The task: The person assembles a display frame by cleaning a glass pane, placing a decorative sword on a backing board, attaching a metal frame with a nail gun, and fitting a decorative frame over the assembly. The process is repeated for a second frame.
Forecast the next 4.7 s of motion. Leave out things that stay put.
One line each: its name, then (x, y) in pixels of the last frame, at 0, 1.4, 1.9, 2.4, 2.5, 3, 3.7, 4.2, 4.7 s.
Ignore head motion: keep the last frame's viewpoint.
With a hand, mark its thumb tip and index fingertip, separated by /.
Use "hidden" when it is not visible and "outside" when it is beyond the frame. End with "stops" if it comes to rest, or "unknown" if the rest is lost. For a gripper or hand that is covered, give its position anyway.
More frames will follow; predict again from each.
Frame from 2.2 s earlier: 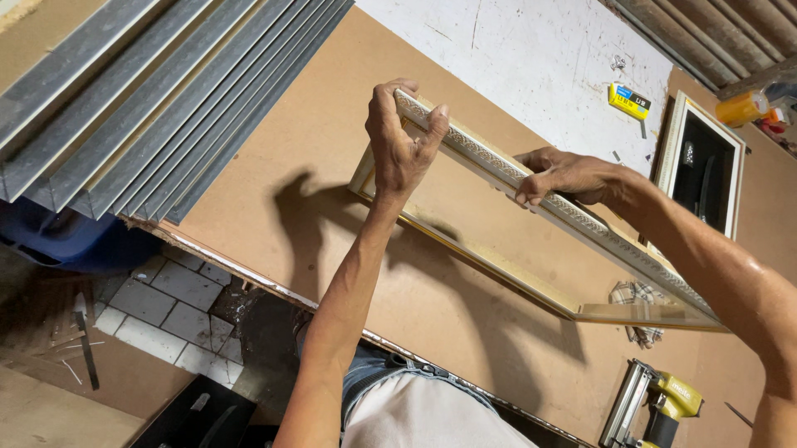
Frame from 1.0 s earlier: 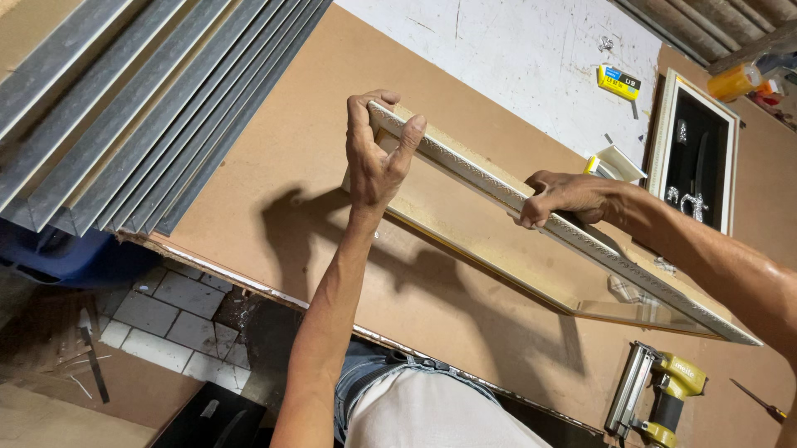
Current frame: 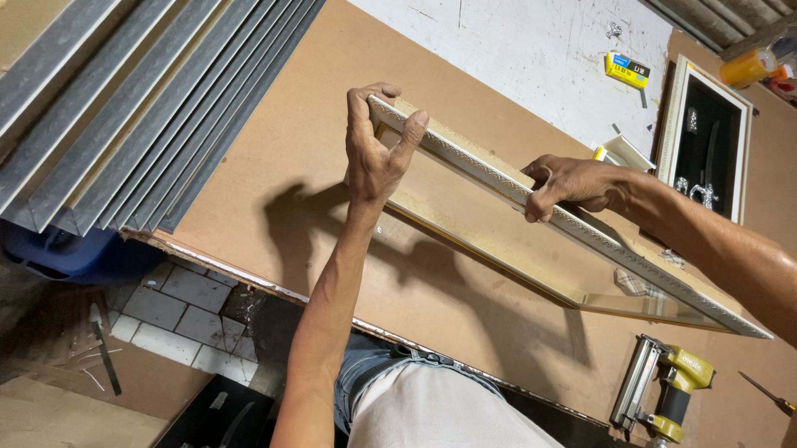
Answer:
rectangular display frame with glass pane: (523, 229) (524, 235) (522, 235) (513, 225) (505, 248) (480, 286) (474, 270) stops
plaid cloth: (645, 276) (645, 276) (645, 276) (645, 276) (645, 276) (645, 276) (665, 283) (540, 294) (445, 237)
left hand: (423, 116)/(392, 96) (450, 206)/(450, 186) (451, 203)/(455, 177) (456, 199)/(455, 164) (438, 225)/(440, 191) (391, 339)/(412, 312) (343, 230)/(333, 205) (356, 197)/(365, 179) (350, 209)/(357, 192)
right hand: (539, 212)/(520, 199) (530, 222)/(515, 211) (523, 216)/(506, 184) (642, 249)/(673, 211) (615, 351)/(621, 314) (493, 410)/(486, 395) (644, 285)/(660, 279) (533, 310)/(540, 289) (436, 267)/(445, 225)

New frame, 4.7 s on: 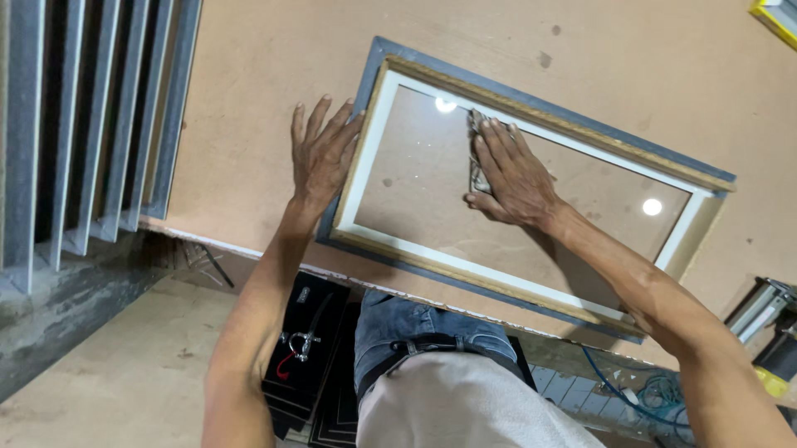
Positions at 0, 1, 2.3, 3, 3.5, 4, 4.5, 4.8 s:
rectangular display frame with glass pane: (523, 193) (518, 184) (497, 206) (493, 213) (501, 207) (510, 209) (583, 220) (583, 220)
plaid cloth: (483, 159) (487, 234) (564, 285) (496, 205) (524, 217) outside outside outside
left hand: (358, 138)/(362, 115) (362, 136)/(365, 113) (342, 152)/(344, 133) (336, 154)/(338, 135) (355, 141)/(365, 116) (365, 156)/(366, 123) (452, 240)/(464, 234) (454, 400)/(465, 402)
right hand: (471, 199)/(484, 140) (489, 249)/(462, 223) (576, 266)/(620, 285) (468, 225)/(501, 178) (522, 223)/(524, 194) (792, 265)/outside (463, 417)/(466, 411) (399, 435)/(400, 427)

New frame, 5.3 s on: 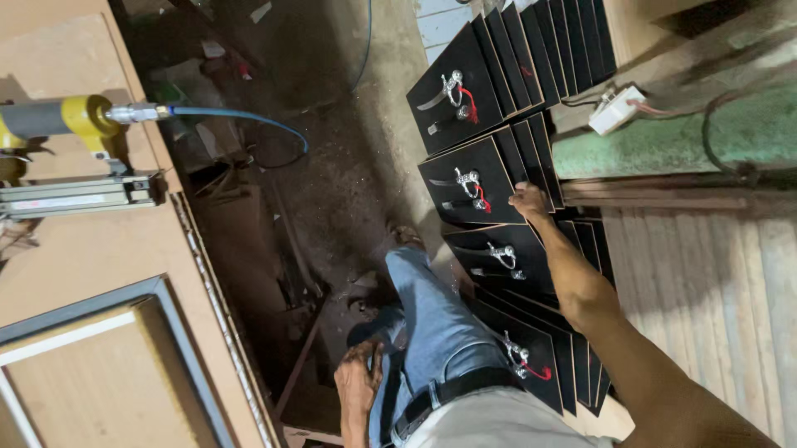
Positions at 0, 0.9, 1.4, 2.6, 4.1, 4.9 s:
rectangular display frame with glass pane: (93, 398) (93, 398) (93, 398) (93, 398) (93, 398) outside
backing board with decorative sword: (471, 184) (474, 159) (446, 6) outside outside outside
left hand: (377, 346)/(373, 341) (392, 330)/(385, 315) outside outside outside outside
right hand: (507, 196)/(513, 184) (529, 174)/(535, 164) (663, 183)/(691, 139) outside (104, 290)/(52, 277) (168, 266)/(101, 265)

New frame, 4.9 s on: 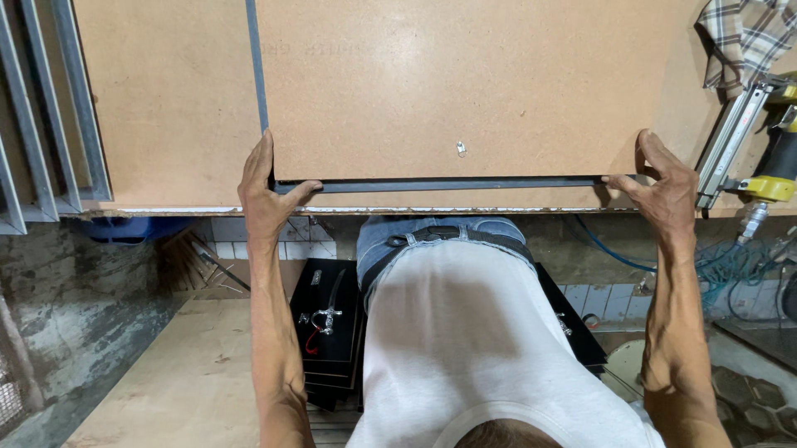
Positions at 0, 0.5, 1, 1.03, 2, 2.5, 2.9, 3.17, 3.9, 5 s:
rectangular display frame with glass pane: (455, 81) (454, 75) (460, 70) (459, 72) (447, 97) (446, 95) (431, 96) (416, 98) (396, 110) (396, 110)
backing board with decorative sword: (458, 77) (457, 69) (465, 69) (464, 70) (441, 101) (445, 99) (434, 94) (415, 98) (401, 109) (401, 109)
yellow pneumatic nail gun: (762, 139) (762, 139) (762, 139) (762, 139) (762, 139) (762, 139) (762, 139) (762, 139) (756, 147) (685, 202)
left hand: (323, 187)/(268, 132) (323, 184)/(270, 132) (311, 169)/(255, 115) (305, 160)/(250, 107) outside outside (466, 11)/outside (637, 35)/outside (637, 51)/outside (645, 45)/outside
right hand: (609, 179)/(645, 135) (601, 175)/(633, 140) (599, 173)/(631, 129) (599, 174)/(631, 130) (593, 187)/(623, 143) (594, 187)/(623, 139) (595, 187)/(624, 140) (585, 184)/(618, 139) (740, 165)/(789, 152) (706, 229)/(706, 184)

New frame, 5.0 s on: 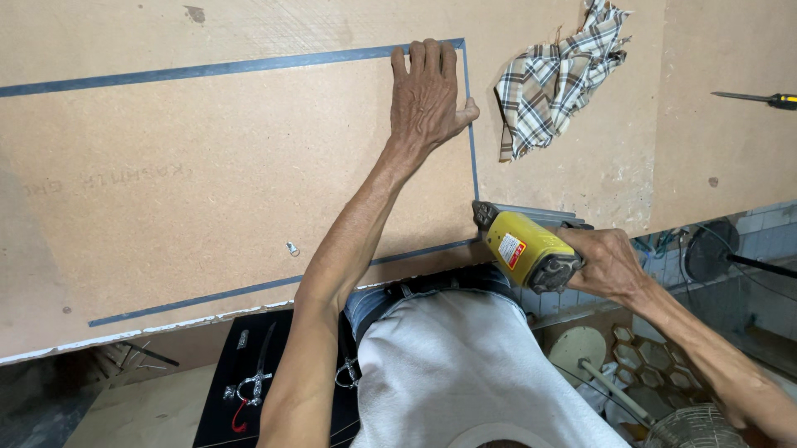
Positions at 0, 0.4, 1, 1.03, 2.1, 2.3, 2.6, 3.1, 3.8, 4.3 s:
rectangular display frame with glass pane: (255, 180) (255, 180) (255, 180) (255, 180) (255, 180) (255, 180) (255, 180) (255, 180) (255, 180) (285, 178)
backing board with decorative sword: (255, 184) (255, 184) (255, 184) (255, 184) (255, 184) (255, 184) (255, 184) (255, 184) (255, 184) (282, 179)
yellow pneumatic nail gun: (529, 246) (529, 247) (529, 246) (529, 246) (501, 223) (499, 211) (515, 192) (526, 182) (550, 161) (555, 178)
left hand: (468, 105)/(444, 50) (469, 105)/(445, 49) (470, 105)/(445, 49) (470, 106)/(445, 49) (452, 98)/(454, 82) (457, 100)/(459, 86) (459, 103)/(466, 84) (458, 105)/(464, 92) (459, 101)/(465, 90) (406, 86)/(387, 41)
right hand: (548, 273)/(540, 230) (555, 270)/(538, 229) (551, 274)/(546, 242) (551, 274)/(546, 242) (538, 271)/(536, 241) (548, 249)/(538, 199) (540, 212)/(536, 162) (539, 201)/(544, 157) (565, 193)/(565, 169) (541, 209)/(542, 200)

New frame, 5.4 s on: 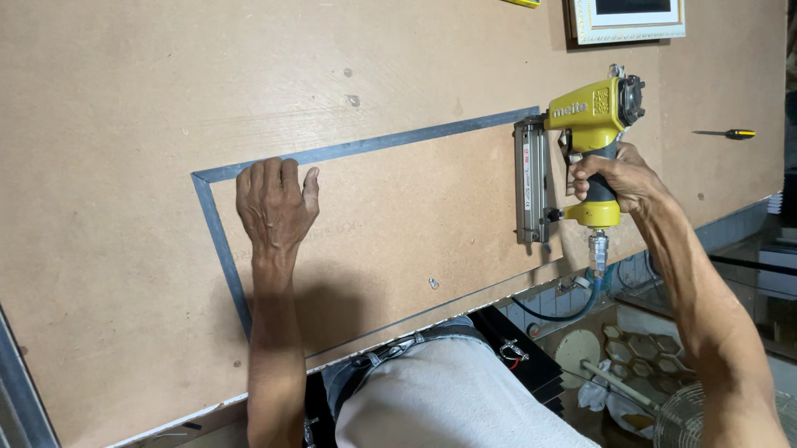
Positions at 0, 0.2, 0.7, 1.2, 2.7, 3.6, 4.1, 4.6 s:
rectangular display frame with glass pane: (386, 230) (383, 230) (356, 248) (348, 246) (259, 290) (172, 386) (186, 390) outside
backing board with decorative sword: (389, 234) (386, 234) (361, 250) (352, 248) (265, 291) (180, 384) (193, 388) outside
yellow pneumatic nail gun: (583, 152) (586, 150) (511, 163) (509, 161) (373, 164) (314, 199) (313, 197) (348, 256)
left hand: (314, 173)/(294, 171) (315, 175)/(295, 174) (326, 175)/(297, 175) (328, 175)/(298, 176) (299, 174)/(275, 153) (269, 237)/(255, 226) (271, 234)/(254, 222) (289, 319)/(258, 306)
right hand: (580, 172)/(576, 157) (580, 173)/(578, 160) (514, 190)/(510, 174) (509, 190)/(506, 173) (384, 198)/(373, 173) (333, 231)/(317, 207) (332, 230)/(318, 207) (376, 288)/(372, 275)

